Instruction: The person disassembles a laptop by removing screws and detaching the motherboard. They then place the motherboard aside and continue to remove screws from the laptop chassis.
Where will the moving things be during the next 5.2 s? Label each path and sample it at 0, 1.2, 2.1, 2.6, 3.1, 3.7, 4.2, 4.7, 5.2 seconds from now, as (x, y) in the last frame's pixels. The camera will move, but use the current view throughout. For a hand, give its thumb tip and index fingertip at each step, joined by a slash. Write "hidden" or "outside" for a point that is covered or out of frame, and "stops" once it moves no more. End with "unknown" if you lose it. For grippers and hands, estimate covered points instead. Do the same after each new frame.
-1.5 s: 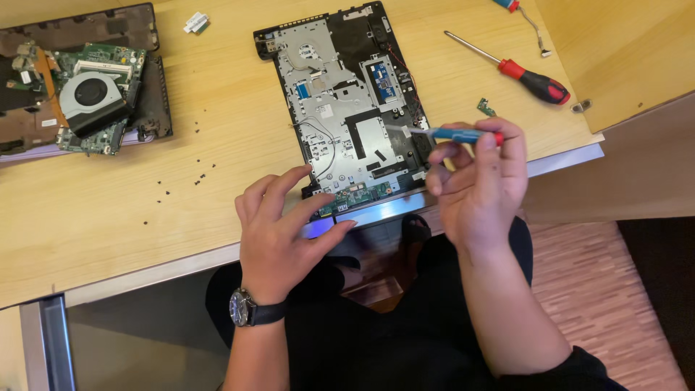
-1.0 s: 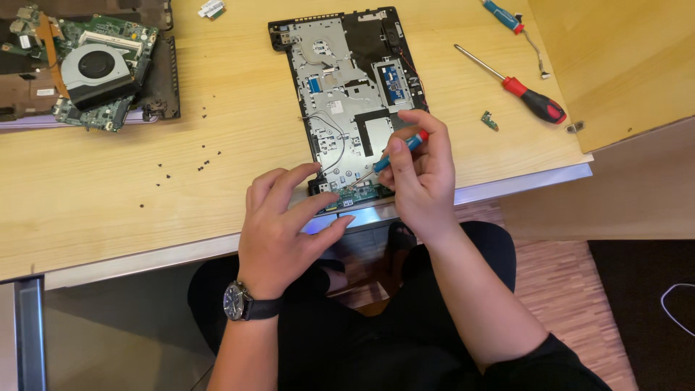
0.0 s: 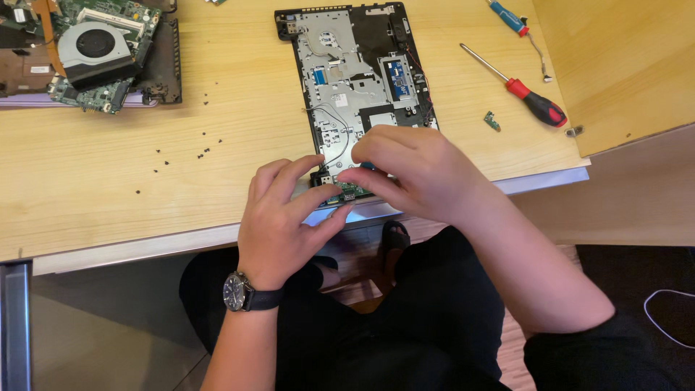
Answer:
small blue screwdriver with red cap: (367, 166) hidden (385, 154) hidden hidden hidden hidden hidden hidden
right hand: (344, 177)/(359, 166) (335, 181)/(370, 165) (367, 167)/(380, 163) (341, 174)/(373, 163) (365, 181)/(316, 173) (348, 167)/(335, 156) (341, 170)/(343, 129) (333, 158)/(363, 150) (364, 179)/(325, 167)

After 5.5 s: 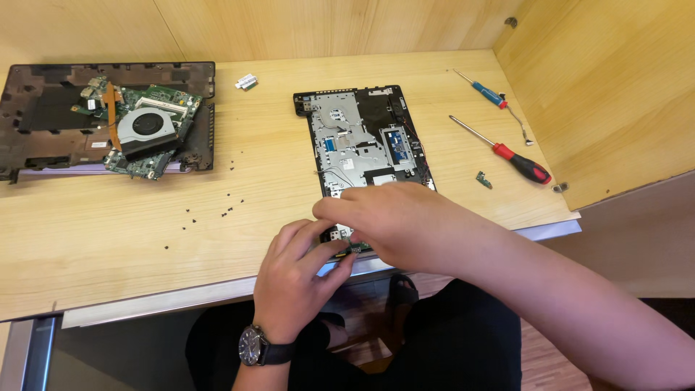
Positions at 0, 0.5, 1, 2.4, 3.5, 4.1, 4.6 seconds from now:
small blue screwdriver with red cap: hidden hidden hidden (488, 195) (474, 206) (444, 283) (436, 289)
tiny black screw: (184, 228) (184, 228) (184, 228) hidden hidden (356, 254) (359, 260)
left hand: (352, 252)/(345, 243) (355, 253)/(346, 243) (352, 250)/(342, 242) (181, 206)/(180, 200) (186, 231)/(172, 233) (357, 247)/(359, 248) (357, 259)/(363, 260)
right hand: (367, 235)/(338, 227) (357, 244)/(342, 216) (345, 233)/(358, 220) (479, 184)/(490, 186) (467, 201)/(473, 198) (425, 283)/(444, 280) (424, 290)/(438, 288)

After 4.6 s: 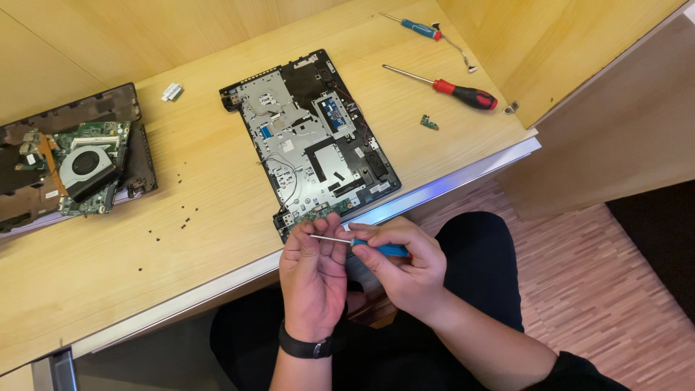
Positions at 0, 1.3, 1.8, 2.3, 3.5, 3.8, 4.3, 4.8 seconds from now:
small blue screwdriver with red cap: (369, 247) (369, 222) (370, 196) (366, 181) (374, 187) (370, 188) (347, 185) (354, 174)
tiny black screw: (309, 236) (310, 216) (304, 199) (289, 209) hidden hidden hidden hidden
left hand: (306, 236)/(312, 234) (267, 226)/(261, 220) (262, 218)/(259, 204) (256, 222)/(255, 209) (253, 224)/(256, 214) (253, 223)/(257, 214) (260, 223)/(257, 214) (262, 223)/(259, 214)
right hand: (359, 250)/(369, 245) (356, 225)/(368, 205) (357, 200)/(382, 164) (355, 187)/(378, 155) (364, 192)/(370, 153) (359, 192)/(358, 162) (337, 196)/(338, 186) (335, 188)/(350, 174)

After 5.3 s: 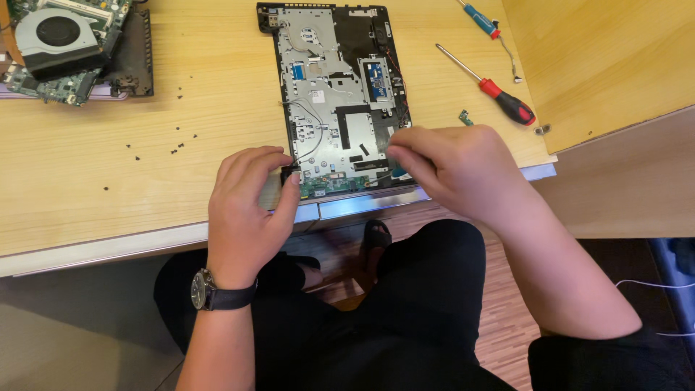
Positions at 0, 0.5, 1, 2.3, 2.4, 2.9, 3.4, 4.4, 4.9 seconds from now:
small blue screwdriver with red cap: (396, 172) hidden hidden hidden hidden hidden hidden hidden (369, 178)
left hand: (293, 173)/(292, 161) (323, 196)/(316, 178) stops
right hand: (398, 148)/(391, 143) (364, 185)/(370, 176) (353, 186)/(351, 156) (383, 177)/(369, 159) (390, 177)/(364, 175) (366, 186)/(398, 169) (372, 175)/(384, 173) (361, 163)/(390, 170) (380, 181)/(368, 173)

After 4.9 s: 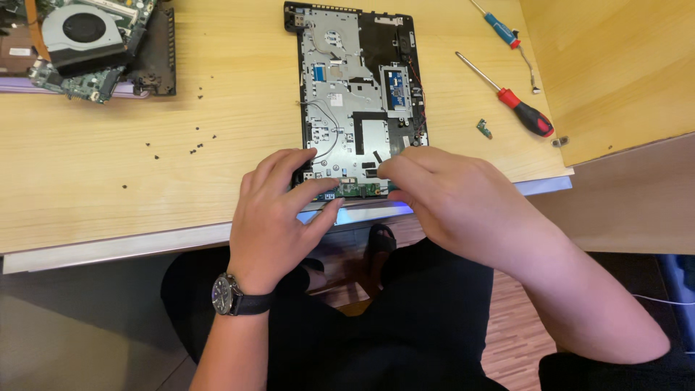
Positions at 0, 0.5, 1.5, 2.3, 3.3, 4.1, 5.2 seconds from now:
laptop chassis with silver plate: (357, 103) (357, 103) (357, 103) (357, 103) (371, 96) (374, 98) (367, 101)
right hand: (401, 190)/(390, 182) (389, 182)/(428, 189) (392, 181)/(392, 172) (382, 186)/(400, 182) (392, 188)/(369, 182) (387, 178)/(370, 180) (397, 174)/(376, 182)

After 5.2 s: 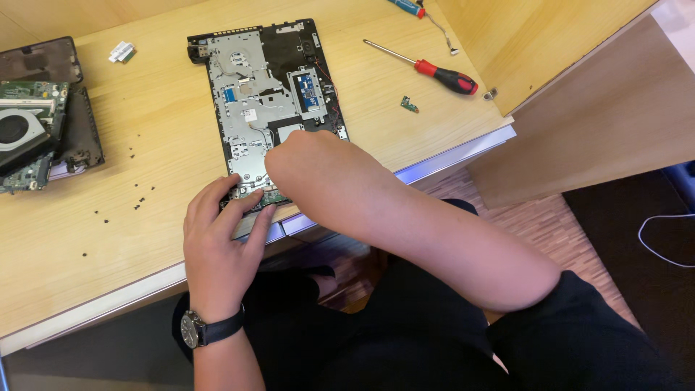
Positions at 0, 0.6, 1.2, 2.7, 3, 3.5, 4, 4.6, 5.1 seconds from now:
small blue screwdriver with red cap: hidden hidden hidden (370, 108) (373, 106) (370, 111) (331, 115) (337, 104) (340, 105)
green motherboard with cooling fan: (20, 133) (20, 133) (20, 133) (20, 133) (20, 133) (20, 133) (20, 133) (20, 133) outside
left hand: (270, 208)/(260, 197) (270, 207)/(260, 196) (269, 209)/(260, 197) (212, 201)/(200, 188) (228, 200)/(215, 186) (234, 201)/(228, 190) (239, 202)/(231, 188) (12, 147)/outside (43, 142)/outside
right hand: (319, 174)/(303, 187) (312, 179)/(296, 189) (314, 168)/(313, 182) (364, 107)/(362, 97) (370, 109)/(365, 98) (373, 116)/(364, 107) (345, 130)/(327, 110) (350, 120)/(340, 104) (352, 118)/(341, 105)

